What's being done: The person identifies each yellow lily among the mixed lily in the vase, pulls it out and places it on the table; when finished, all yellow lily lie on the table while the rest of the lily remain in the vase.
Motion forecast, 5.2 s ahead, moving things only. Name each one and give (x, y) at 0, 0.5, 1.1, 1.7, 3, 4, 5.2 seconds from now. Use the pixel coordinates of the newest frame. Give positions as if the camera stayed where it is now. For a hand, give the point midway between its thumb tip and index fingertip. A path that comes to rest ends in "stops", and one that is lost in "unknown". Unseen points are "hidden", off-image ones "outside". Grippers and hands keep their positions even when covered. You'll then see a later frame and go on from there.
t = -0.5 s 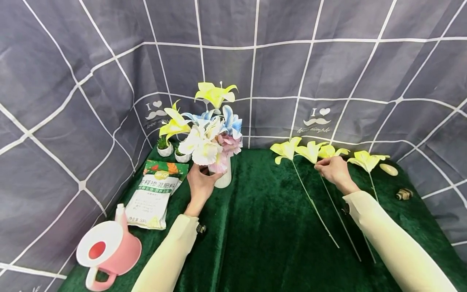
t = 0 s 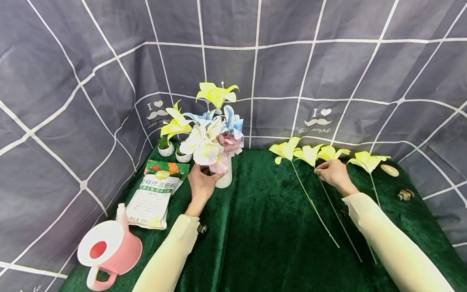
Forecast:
yellow lily with long stem: (217, 95) (217, 95) (217, 95) (217, 95) (218, 96) (256, 58) (373, 26)
right hand: (318, 171) (312, 156) (260, 113) (225, 111) (221, 120) (245, 86) (328, 52)

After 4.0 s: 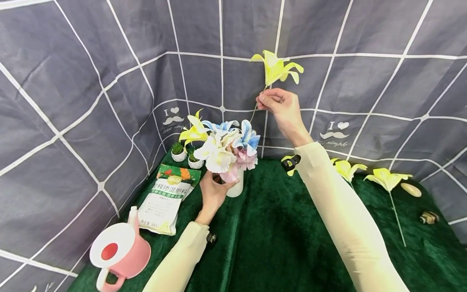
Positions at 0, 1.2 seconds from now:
yellow lily with long stem: (274, 69) (399, 40)
right hand: (261, 96) (349, 65)

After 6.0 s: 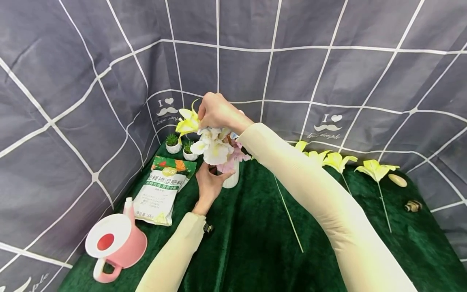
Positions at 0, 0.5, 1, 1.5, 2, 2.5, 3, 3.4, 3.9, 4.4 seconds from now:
yellow lily with long stem: (189, 122) (189, 120) (192, 110) (196, 103) (197, 117) (198, 124) (200, 131) (199, 132) (199, 126) (199, 125)
right hand: (206, 125) (203, 126) (205, 119) (203, 103) (214, 125) (223, 127) (220, 135) stops

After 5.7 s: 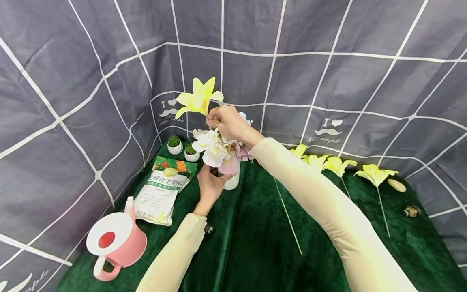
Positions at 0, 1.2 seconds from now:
yellow lily with long stem: (198, 99) (219, 40)
right hand: (209, 124) (213, 79)

